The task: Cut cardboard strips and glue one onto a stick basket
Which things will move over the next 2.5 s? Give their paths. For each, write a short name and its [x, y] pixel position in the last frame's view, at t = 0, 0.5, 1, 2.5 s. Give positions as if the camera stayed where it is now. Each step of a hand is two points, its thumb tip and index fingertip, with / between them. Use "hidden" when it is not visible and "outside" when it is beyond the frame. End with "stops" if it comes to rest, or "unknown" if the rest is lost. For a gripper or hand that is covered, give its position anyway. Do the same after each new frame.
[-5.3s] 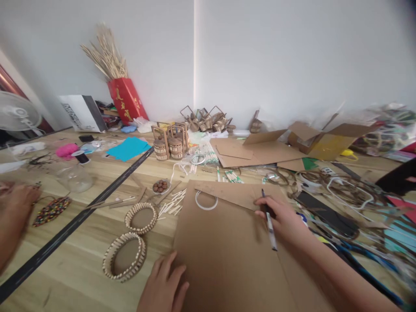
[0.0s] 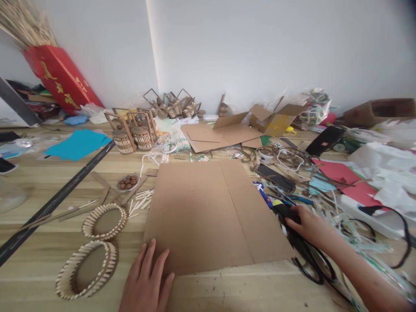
large cardboard sheet: [209, 208] [209, 208] [204, 206] [208, 194]
yellow and black utility knife: [283, 211] [305, 217] [265, 256] [213, 247]
left hand: [166, 271]/[166, 251] [166, 270]/[166, 253] [157, 262]/[160, 246] [191, 215]/[185, 198]
right hand: [287, 216]/[288, 213] [305, 226]/[303, 225] [250, 248]/[252, 251] [214, 250]/[217, 250]

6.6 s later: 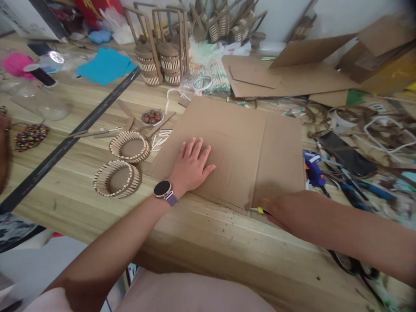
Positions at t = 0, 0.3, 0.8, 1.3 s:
left hand: [214, 165]/[209, 147] [219, 169]/[217, 151] [245, 185]/[241, 164] [245, 186]/[241, 164]

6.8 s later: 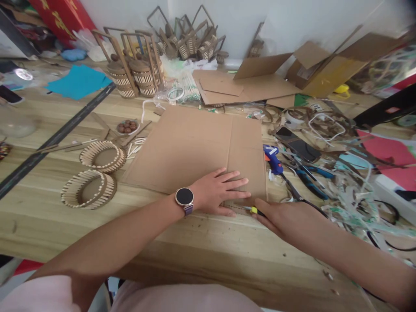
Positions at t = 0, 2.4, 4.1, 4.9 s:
yellow and black utility knife: [257, 211] [266, 216] [247, 210] [235, 205]
left hand: [235, 216]/[248, 195] [228, 175]/[235, 169] [210, 153]/[219, 157] [211, 153]/[219, 158]
right hand: [256, 214]/[257, 208] [252, 217]/[261, 220] [254, 209]/[250, 210] [240, 205]/[238, 206]

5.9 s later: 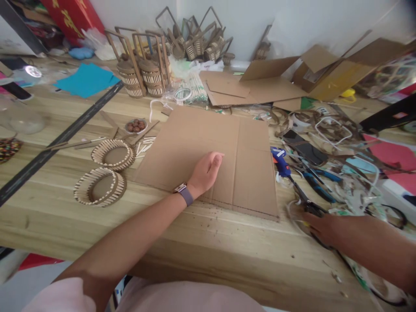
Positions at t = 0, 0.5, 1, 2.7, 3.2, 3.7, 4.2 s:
large cardboard sheet: [211, 154] [211, 154] [211, 154] [223, 159] stops
yellow and black utility knife: hidden [262, 212] [216, 198] hidden [205, 200] stops
left hand: [221, 154]/[226, 158] [214, 149]/[222, 155] [207, 145]/[221, 155] [189, 156]/[196, 159] [192, 157]/[197, 161] stops

